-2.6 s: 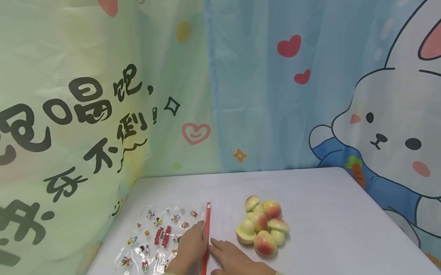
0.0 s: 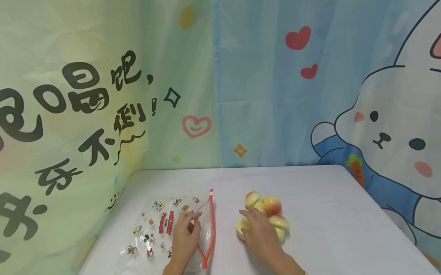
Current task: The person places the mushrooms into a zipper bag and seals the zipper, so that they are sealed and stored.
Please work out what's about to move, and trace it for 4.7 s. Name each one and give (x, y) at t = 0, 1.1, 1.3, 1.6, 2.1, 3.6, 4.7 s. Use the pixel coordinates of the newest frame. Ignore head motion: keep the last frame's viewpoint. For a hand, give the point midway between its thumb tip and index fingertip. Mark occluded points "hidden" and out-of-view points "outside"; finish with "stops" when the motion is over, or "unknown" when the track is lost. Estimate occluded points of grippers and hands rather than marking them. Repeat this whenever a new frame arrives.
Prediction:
yellow mushroom with reddish cap: (242, 228) (229, 232) (223, 228) (212, 231) (208, 233) (206, 225) (206, 225)
right hand: (246, 218) (232, 230) (224, 227) (216, 230) (211, 233) (234, 219) (264, 234)

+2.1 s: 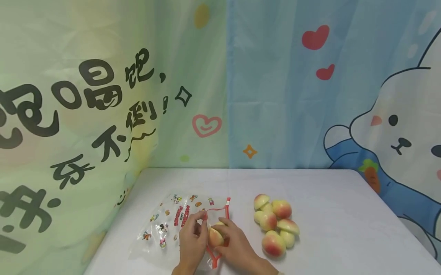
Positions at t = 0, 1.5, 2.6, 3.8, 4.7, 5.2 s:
yellow mushroom with reddish cap: (274, 244) (274, 244) (272, 242) (254, 243) (229, 232) (221, 233)
right hand: (220, 235) (244, 222) (274, 238) (257, 241) (234, 231) (225, 231)

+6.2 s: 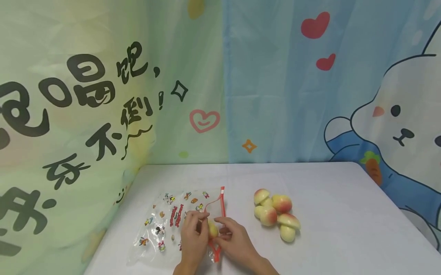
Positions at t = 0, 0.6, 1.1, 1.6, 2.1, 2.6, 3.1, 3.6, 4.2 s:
yellow mushroom with reddish cap: (288, 226) (288, 226) (288, 226) (288, 226) (287, 226) (288, 226) (296, 225) (301, 220) (259, 220)
right hand: (220, 227) (255, 217) (286, 217) (297, 218) (292, 216) (291, 219) (300, 218) (304, 213) (263, 214)

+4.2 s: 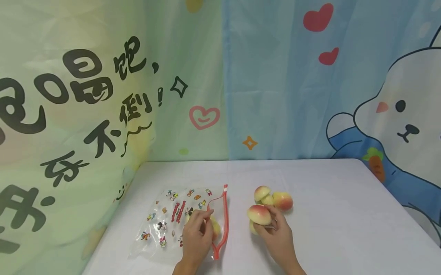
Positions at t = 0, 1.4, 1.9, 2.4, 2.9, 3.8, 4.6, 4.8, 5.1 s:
yellow mushroom with reddish cap: (259, 218) (217, 223) (214, 222) (211, 220) stops
yellow mushroom with reddish cap: (265, 214) (265, 214) (265, 214) (265, 214) (265, 214) (264, 213) (238, 221) (233, 223) (230, 225)
right hand: (264, 212) (224, 219) (223, 220) (237, 214) (269, 206) (269, 210) (245, 219) (240, 220) (235, 223)

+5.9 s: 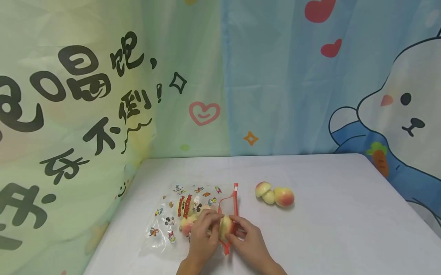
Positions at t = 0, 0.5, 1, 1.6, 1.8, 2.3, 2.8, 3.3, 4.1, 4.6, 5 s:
yellow mushroom with reddish cap: (284, 197) (284, 197) (284, 197) (284, 197) (284, 197) (284, 196) (293, 198) (280, 198) (239, 218) (231, 222) (228, 222)
right hand: (233, 223) (234, 223) (256, 208) (289, 193) (289, 193) (288, 191) (298, 195) (284, 197) (244, 216) (238, 220) (236, 221)

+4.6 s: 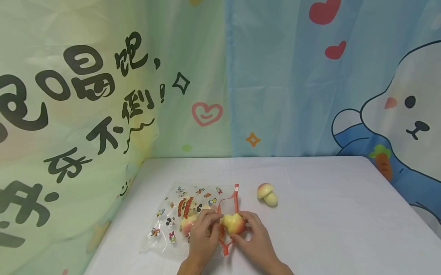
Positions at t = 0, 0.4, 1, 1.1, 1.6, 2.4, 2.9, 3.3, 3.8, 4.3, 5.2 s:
yellow mushroom with reddish cap: (233, 223) (230, 224) (226, 228) (225, 229) (225, 229) (225, 229) (225, 229) (225, 229) (225, 229) (225, 229) hidden
yellow mushroom with reddish cap: (267, 194) (267, 194) (267, 194) (267, 194) (267, 194) (267, 193) (267, 194) (266, 197) (252, 214) (239, 223) (227, 227)
right hand: (239, 221) (238, 222) (237, 225) (243, 221) (275, 199) (272, 188) (273, 190) (271, 194) (256, 209) (244, 219) (227, 220)

